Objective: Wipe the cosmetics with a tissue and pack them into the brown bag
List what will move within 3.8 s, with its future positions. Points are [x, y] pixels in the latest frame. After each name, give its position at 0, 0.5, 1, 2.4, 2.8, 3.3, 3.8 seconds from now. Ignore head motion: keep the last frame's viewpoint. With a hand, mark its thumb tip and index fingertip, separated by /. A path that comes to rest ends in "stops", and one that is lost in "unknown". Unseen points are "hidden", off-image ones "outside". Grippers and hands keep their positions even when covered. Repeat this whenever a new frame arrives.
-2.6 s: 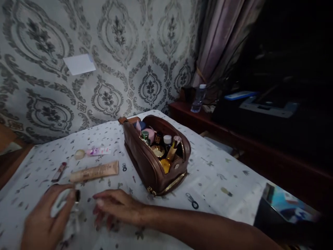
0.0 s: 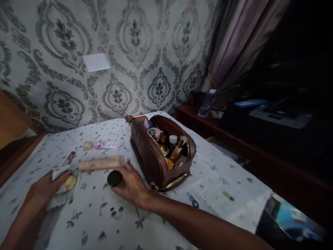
white tissue: hidden hidden [95, 197] [99, 212] [102, 191] [95, 185] [111, 185]
amber jar with black lid: hidden hidden [109, 175] [101, 191] [107, 183] [102, 189] hidden
right hand: [112, 189]/[111, 172] [113, 185]/[112, 170] [108, 185]/[109, 167] [104, 199]/[104, 178] [107, 190]/[106, 172] [101, 200]/[104, 180] [111, 195]/[108, 185]

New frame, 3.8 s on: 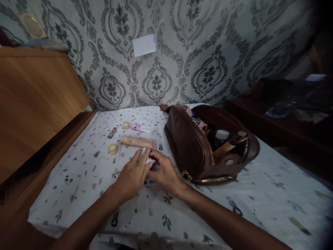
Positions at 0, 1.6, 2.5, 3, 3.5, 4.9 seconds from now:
white tissue: [148, 160] hidden [146, 154] [142, 159] [139, 165] [141, 159]
amber jar with black lid: hidden [144, 167] [152, 153] [148, 155] [144, 158] [147, 159]
right hand: [147, 168]/[145, 159] [136, 179]/[141, 159] unknown

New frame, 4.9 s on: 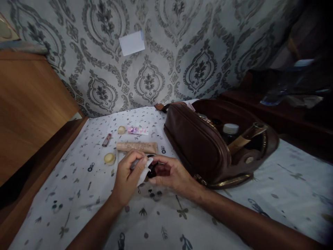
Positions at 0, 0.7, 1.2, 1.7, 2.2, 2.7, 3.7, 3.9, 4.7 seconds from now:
white tissue: [144, 171] [142, 166] [140, 162] [133, 157] [141, 170] [143, 166] [147, 183] [148, 186] [150, 188]
amber jar with black lid: [152, 169] [144, 190] [151, 168] [152, 161] [149, 172] [149, 173] [149, 166] [149, 165] [155, 166]
left hand: [144, 157]/[146, 165] [133, 148]/[139, 159] [143, 158]/[144, 152] [133, 147]/[137, 148] [142, 154]/[144, 159] [144, 155]/[143, 164] [147, 162]/[153, 171] [152, 167]/[154, 168] [153, 163]/[159, 162]
right hand: [148, 183]/[148, 165] [146, 204]/[142, 181] [155, 174]/[151, 162] [154, 163]/[153, 156] [147, 183]/[146, 162] [143, 185]/[147, 169] [150, 175]/[149, 158] [152, 174]/[150, 158] [153, 171]/[151, 151]

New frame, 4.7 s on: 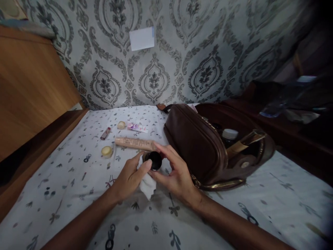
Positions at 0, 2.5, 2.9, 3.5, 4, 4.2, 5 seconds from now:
white tissue: [146, 182] hidden hidden [197, 201] [174, 189] [166, 185] [136, 169]
amber jar with black lid: [153, 161] [231, 160] [240, 154] hidden hidden hidden hidden
small cream jar with gold lid: [107, 151] [107, 151] [107, 151] [107, 151] [106, 152] [109, 151] [140, 165]
right hand: [150, 166]/[151, 146] [235, 157]/[240, 159] [247, 150]/[251, 150] [272, 188]/[248, 181] [150, 195]/[143, 188] [134, 183]/[130, 175] [142, 170]/[141, 164]

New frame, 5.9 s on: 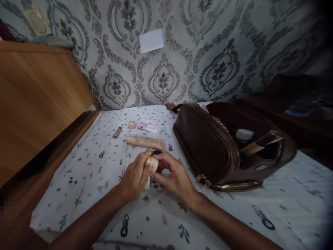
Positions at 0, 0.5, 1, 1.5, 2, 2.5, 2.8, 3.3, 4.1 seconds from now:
white tissue: [147, 181] [141, 175] [146, 157] [148, 156] [144, 178] [142, 169] [143, 157] [147, 161] [152, 156]
small cream jar with gold lid: [152, 164] [155, 163] [149, 168] [154, 162] [150, 170] [155, 162] [155, 161] [157, 164] [159, 159]
left hand: [149, 164]/[152, 152] [140, 152]/[140, 156] [137, 149]/[146, 157] [150, 160]/[152, 150] [149, 153]/[152, 166] [149, 155]/[148, 155] [148, 158]/[148, 149] [156, 166]/[153, 153] [150, 163]/[156, 160]
right hand: [150, 169]/[152, 162] [153, 169]/[155, 164] [148, 169]/[152, 156] [151, 166]/[158, 161] [152, 174]/[148, 168] [152, 168]/[153, 157] [154, 165]/[151, 154] [156, 170]/[153, 162] [153, 161]/[159, 160]

